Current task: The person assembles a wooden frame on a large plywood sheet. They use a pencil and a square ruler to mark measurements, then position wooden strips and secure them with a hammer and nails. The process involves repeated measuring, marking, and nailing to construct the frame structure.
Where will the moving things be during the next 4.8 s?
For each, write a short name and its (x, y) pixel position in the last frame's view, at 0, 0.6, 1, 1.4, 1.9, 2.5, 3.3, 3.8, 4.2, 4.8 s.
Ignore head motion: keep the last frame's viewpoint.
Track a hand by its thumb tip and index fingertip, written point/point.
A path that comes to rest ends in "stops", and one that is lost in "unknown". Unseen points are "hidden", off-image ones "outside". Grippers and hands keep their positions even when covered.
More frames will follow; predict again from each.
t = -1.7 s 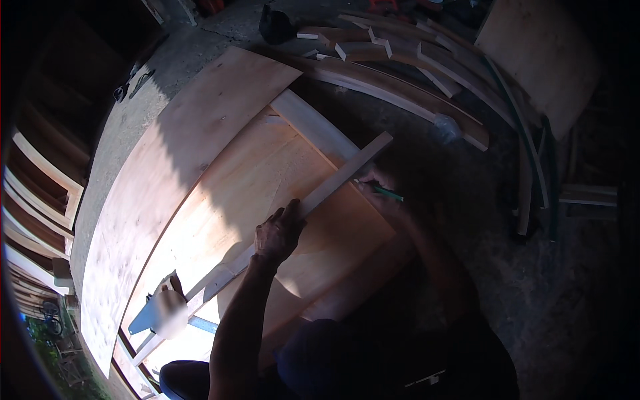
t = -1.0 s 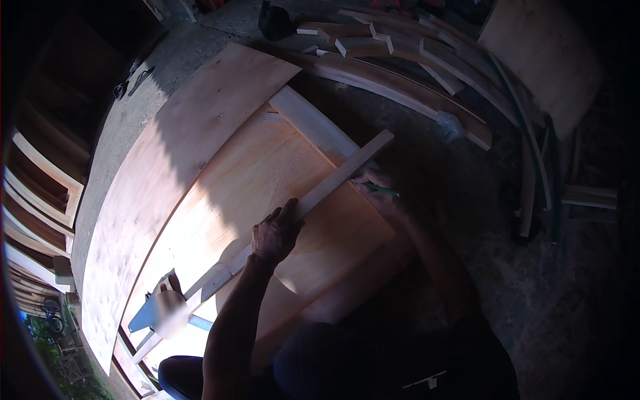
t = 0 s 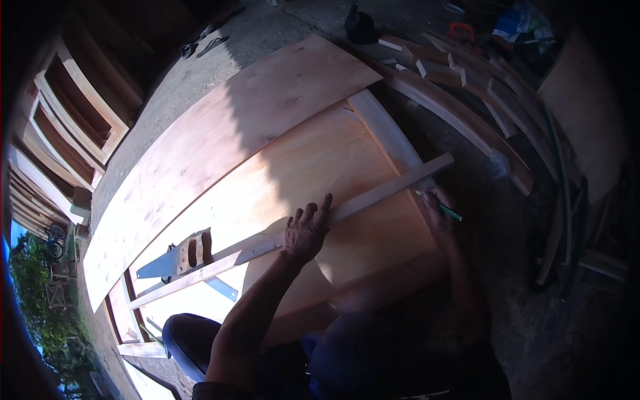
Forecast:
long wooden strip: (285, 234) (235, 259) (270, 246) (302, 241) (289, 208) (308, 177) (322, 176) stops
green pencil: (445, 209) (320, 265) (320, 265) (320, 265) (320, 265) (320, 265) hidden hidden hidden hidden
hand saw: (178, 259) (178, 259) (174, 261) (176, 260) (278, 101) (482, 218) (458, 244) (458, 241) (456, 244) (466, 223)
left hand: (326, 228)/(328, 195) (308, 228)/(299, 218) (314, 237)/(313, 217) (308, 248)/(307, 230) (316, 214)/(313, 195) (348, 185)/(346, 157) (423, 168)/(415, 157) stops
right hand: (426, 194)/(423, 196) (252, 252)/(236, 248) (207, 269)/(193, 261) (203, 263)/(191, 255) (338, 237)/(343, 164) (461, 302)/(482, 283) (439, 312)/(458, 297) (439, 304)/(459, 289) (437, 310)/(456, 294) (448, 285)/(465, 267)

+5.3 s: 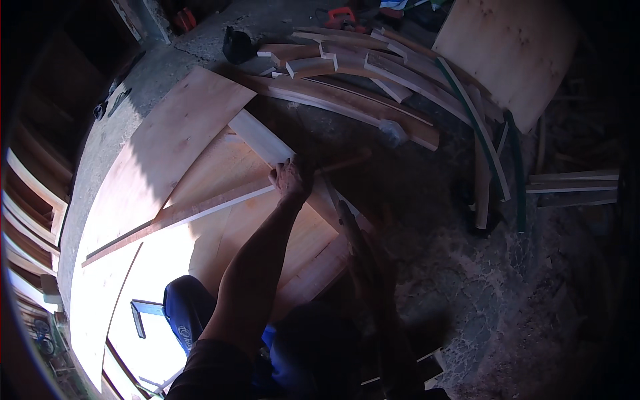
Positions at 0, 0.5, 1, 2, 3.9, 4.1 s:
hand saw: (340, 205) (352, 246) (353, 250) (352, 246) (346, 234) (321, 167)
right hand: (354, 265)/(364, 241) (371, 326)/(377, 305) (364, 333)/(374, 311) (366, 317)/(371, 302) (379, 280)/(380, 254) (343, 236)/(351, 207)

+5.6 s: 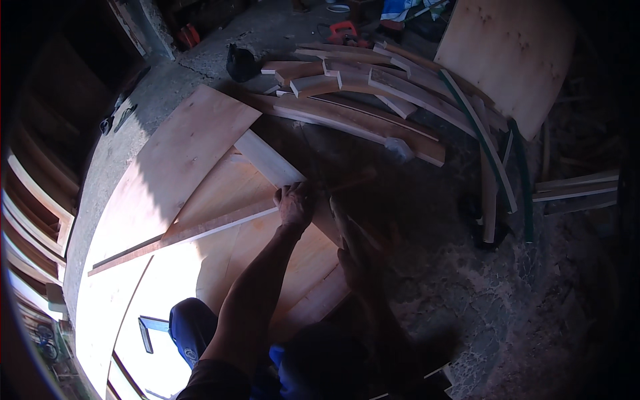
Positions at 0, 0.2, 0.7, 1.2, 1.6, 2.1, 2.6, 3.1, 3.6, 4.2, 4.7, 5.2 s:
long wooden strip: (228, 220) (229, 221) (228, 219) (228, 221) (209, 226) (201, 240) (183, 254) (188, 230) (203, 295) (203, 305) (189, 319) (187, 320)
hand saw: (330, 198) (345, 239) (347, 249) (352, 263) (398, 271) (398, 208) stops
metal square ruler: (152, 324) (152, 324) (152, 324) (152, 324) (152, 324) (152, 324) (152, 324) (161, 320) (180, 397) outside stops
left hand: (316, 192)/(313, 183) (316, 192)/(312, 183) (316, 191)/(313, 183) (317, 192)/(313, 185) (282, 208)/(271, 181) (196, 247)/(195, 237) (188, 272)/(181, 260) (158, 338)/(144, 331) outside outside (167, 352)/(158, 345) (166, 353)/(156, 346)
right hand: (346, 264)/(354, 232) (363, 301)/(368, 275) (364, 313)/(372, 287) (365, 328)/(371, 305) (399, 328)/(408, 311) (405, 293)/(405, 279) (274, 269)/(272, 238) (302, 260)/(295, 240) (295, 252)/(290, 234) (286, 258)/(281, 242) (293, 248)/(282, 232) (278, 252)/(271, 239)

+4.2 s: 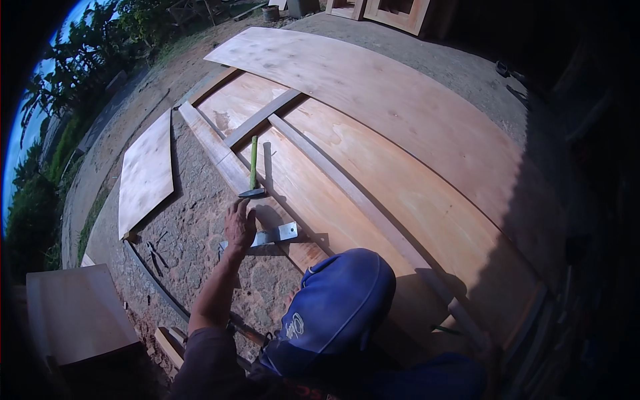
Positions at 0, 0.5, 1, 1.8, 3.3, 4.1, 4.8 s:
long wooden strip: (375, 215) (370, 209) (370, 208) (439, 272) (375, 211) (376, 207) (417, 252)
green-handled hammer: (253, 170) (253, 170) (253, 170) hidden hidden hidden (512, 347)
left hand: (253, 214)/(248, 201) (347, 197)/(354, 184) (345, 196)/(353, 182) (303, 164)/(300, 150) (352, 175)/(321, 170) (351, 172)/(329, 171) (396, 175)/(383, 150)
right hand: (473, 348)/(481, 340) (473, 346)/(484, 334) (474, 338)/(482, 329) (468, 322)/(478, 310) (519, 300)/(522, 298) (513, 313)/(516, 312) (502, 342)/(505, 342)

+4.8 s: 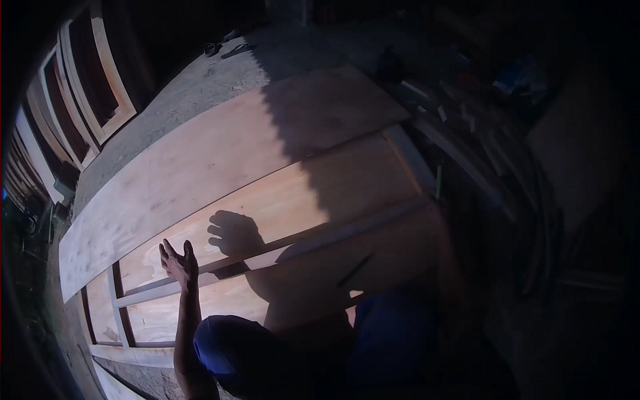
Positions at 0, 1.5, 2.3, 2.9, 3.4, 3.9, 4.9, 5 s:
long wooden strip: (270, 258) (322, 231) (312, 235) (308, 237) (289, 230) (298, 239) (226, 259) (226, 259)
green-handled hammer: (438, 185) (400, 222) (407, 217) (477, 211) (412, 211) (416, 211) hidden hidden
left hand: (191, 246)/(167, 244) (421, 213)/(407, 188) (406, 213)/(396, 198) (405, 214)/(396, 200) (402, 206)/(396, 185) (407, 218)/(399, 206) (313, 248)/(306, 224) (260, 247)/(246, 230)
right hand: (427, 194)/(429, 190) (447, 226)/(443, 219) (455, 221)/(455, 208) (471, 213)/(473, 202) (442, 220)/(450, 207) (447, 219)/(458, 205) (455, 226)/(458, 219) (454, 225)/(456, 219)

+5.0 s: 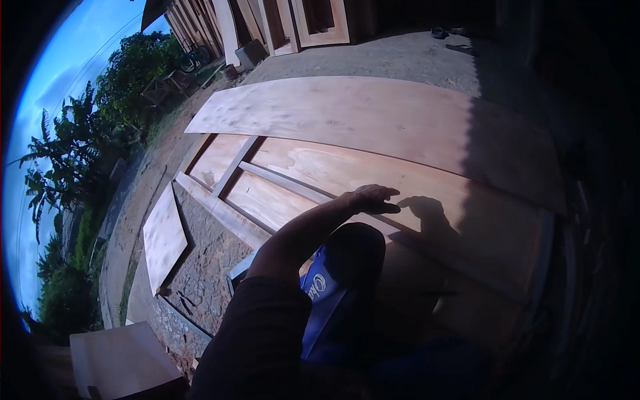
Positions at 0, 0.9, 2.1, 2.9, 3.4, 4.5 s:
green-handled hammer: hidden (252, 186) (237, 187) (244, 200) (465, 207) hidden
left hand: (393, 215)/(393, 196) (228, 211)/(218, 214) (229, 213)/(220, 214) (229, 215)/(220, 216) (254, 198)/(242, 187) (343, 214)/(345, 207)
right hand: (524, 332)/(528, 331) (257, 179)/(263, 167) (242, 183)/(248, 172) (249, 188)/(255, 176) (460, 219)/(470, 224) (534, 283)/(535, 288)

